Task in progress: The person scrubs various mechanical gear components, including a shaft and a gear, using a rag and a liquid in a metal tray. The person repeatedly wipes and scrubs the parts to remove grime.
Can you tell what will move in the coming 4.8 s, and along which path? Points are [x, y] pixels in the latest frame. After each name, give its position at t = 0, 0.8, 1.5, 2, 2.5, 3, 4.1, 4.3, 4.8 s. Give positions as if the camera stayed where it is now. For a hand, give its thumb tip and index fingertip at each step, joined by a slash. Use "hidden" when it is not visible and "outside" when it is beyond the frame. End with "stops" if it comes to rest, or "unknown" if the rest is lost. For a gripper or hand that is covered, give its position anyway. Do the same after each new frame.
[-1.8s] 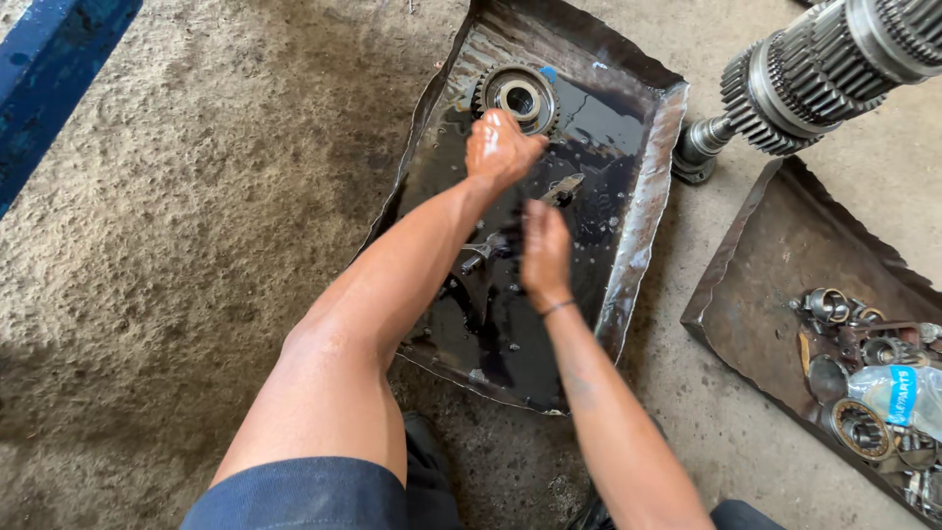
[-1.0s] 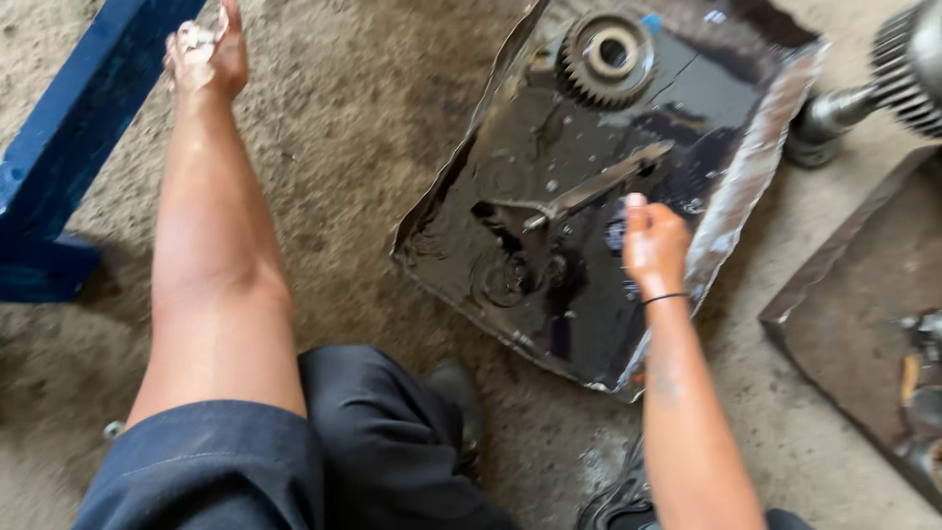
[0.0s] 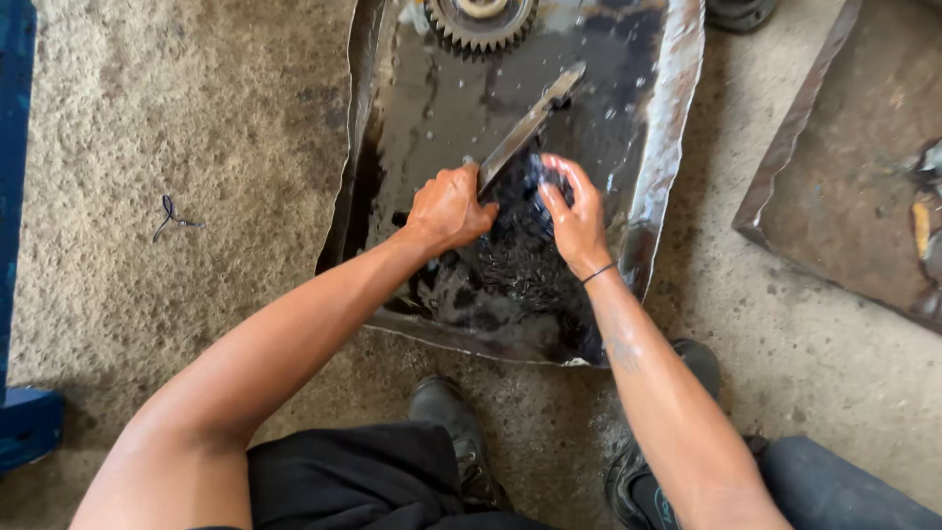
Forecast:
dark blue rag: [542, 184] [507, 171] [531, 132] [577, 182] [586, 174] [477, 180] [468, 174] [502, 132] [497, 141]
metal shaft with shift fork: [503, 153] [519, 137] [499, 157] [497, 145] [498, 139] [511, 124] [508, 131] [487, 169] [485, 173]
left hand: [492, 210]/[471, 189] [482, 205]/[471, 192] [478, 209]/[469, 191] [478, 209]/[465, 185] [482, 215]/[460, 193] [487, 216]/[469, 197] [488, 213]/[472, 216] stops
right hand: [537, 194]/[539, 171] [517, 174]/[510, 160] [535, 132]/[530, 116] [570, 213]/[582, 173] [572, 201]/[584, 163] [473, 181]/[472, 172] [469, 171]/[472, 170] [495, 127]/[498, 124] [499, 134]/[498, 129]

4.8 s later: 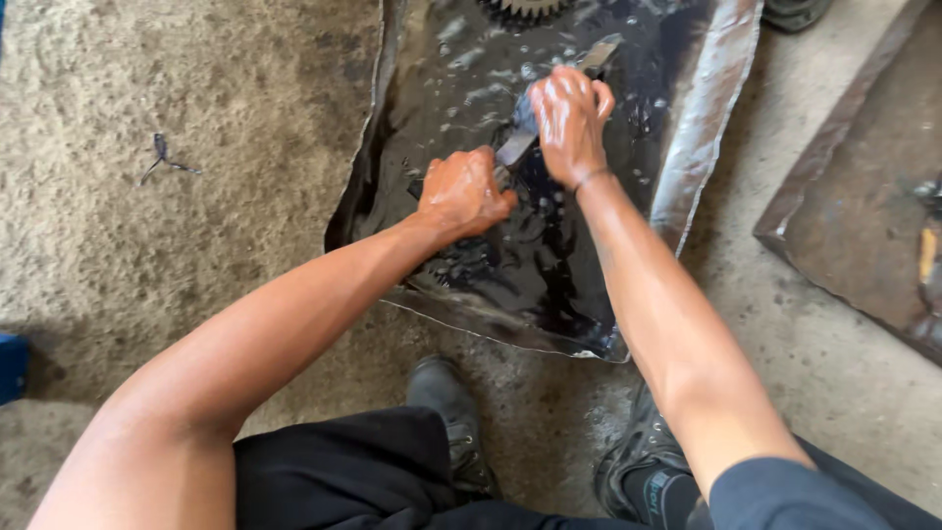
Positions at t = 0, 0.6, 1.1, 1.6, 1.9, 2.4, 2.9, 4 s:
dark blue rag: [527, 112] [541, 93] [542, 86] [591, 162] [575, 177] [494, 159] [483, 158] [496, 143]
metal shaft with shift fork: [517, 146] [524, 140] [523, 139] [529, 127] [524, 131] [536, 114] [542, 108] [549, 101]
left hand: [508, 199]/[485, 182] [507, 199]/[483, 181] [505, 198]/[480, 180] [499, 192]/[484, 172] [508, 202]/[483, 162] [493, 204]/[483, 167] [493, 208]/[475, 179] [497, 211]/[475, 175]
right hand: [532, 104]/[529, 99] [548, 90]/[549, 86] [550, 84]/[553, 76] [575, 185]/[583, 151] [571, 176]/[588, 148] [510, 172]/[508, 156] [497, 146]/[494, 142] [513, 152]/[505, 126]

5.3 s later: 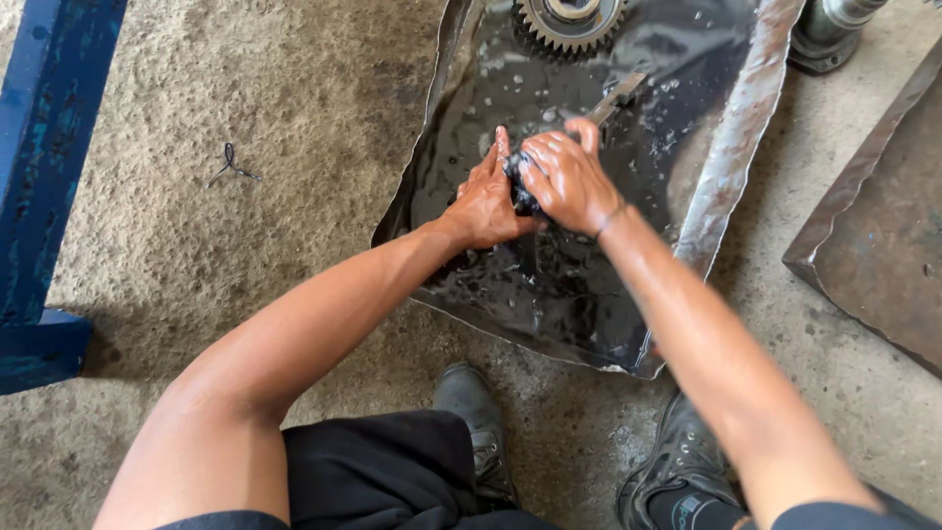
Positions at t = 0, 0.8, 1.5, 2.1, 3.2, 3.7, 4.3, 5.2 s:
dark blue rag: [521, 180] [531, 215] [523, 238] [505, 230] [519, 303] [565, 240] [569, 231] [530, 167]
metal shaft with shift fork: [598, 116] [569, 158] [558, 159] [560, 164] [545, 169] [550, 166] [553, 170] [541, 188]
left hand: [543, 230]/[498, 129] [517, 257]/[517, 170] [534, 177]/[530, 179] [556, 183]/[535, 171] [535, 203]/[519, 189] stops
right hand: [523, 166]/[523, 159] [535, 246]/[541, 220] [513, 245]/[525, 227] [502, 275]/[489, 244] [554, 322]/[537, 308] [580, 246]/[581, 212] [585, 199]/[559, 207] [516, 131]/[533, 160]

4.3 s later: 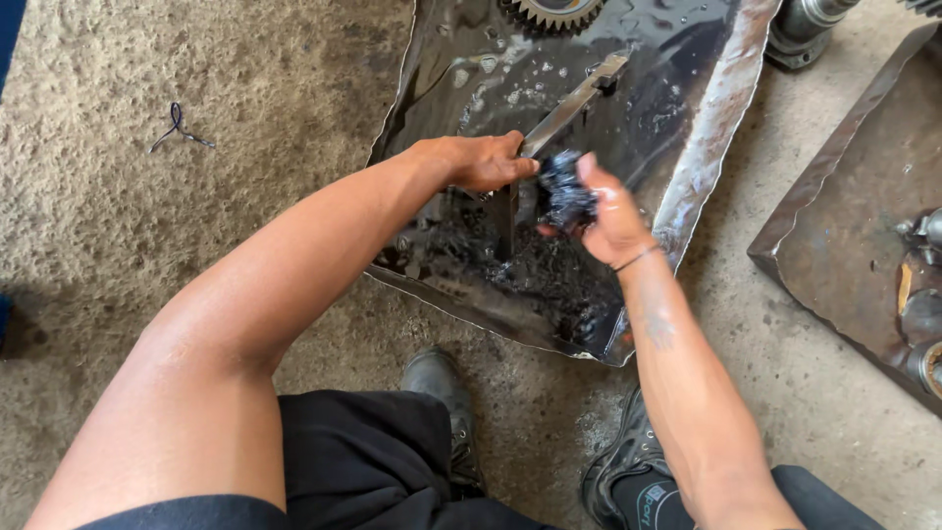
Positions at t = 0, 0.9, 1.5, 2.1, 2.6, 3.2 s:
dark blue rag: [564, 191] [540, 116] [608, 169] [555, 195] [511, 141] [576, 82]
metal shaft with shift fork: [548, 128] [532, 148] [544, 126] [550, 118] [569, 102] [545, 134]
right hand: [583, 158]/[553, 167] [530, 74]/[542, 109] [578, 203]/[596, 166] [573, 201]/[569, 170] [498, 150]/[499, 126] [571, 80]/[573, 71]

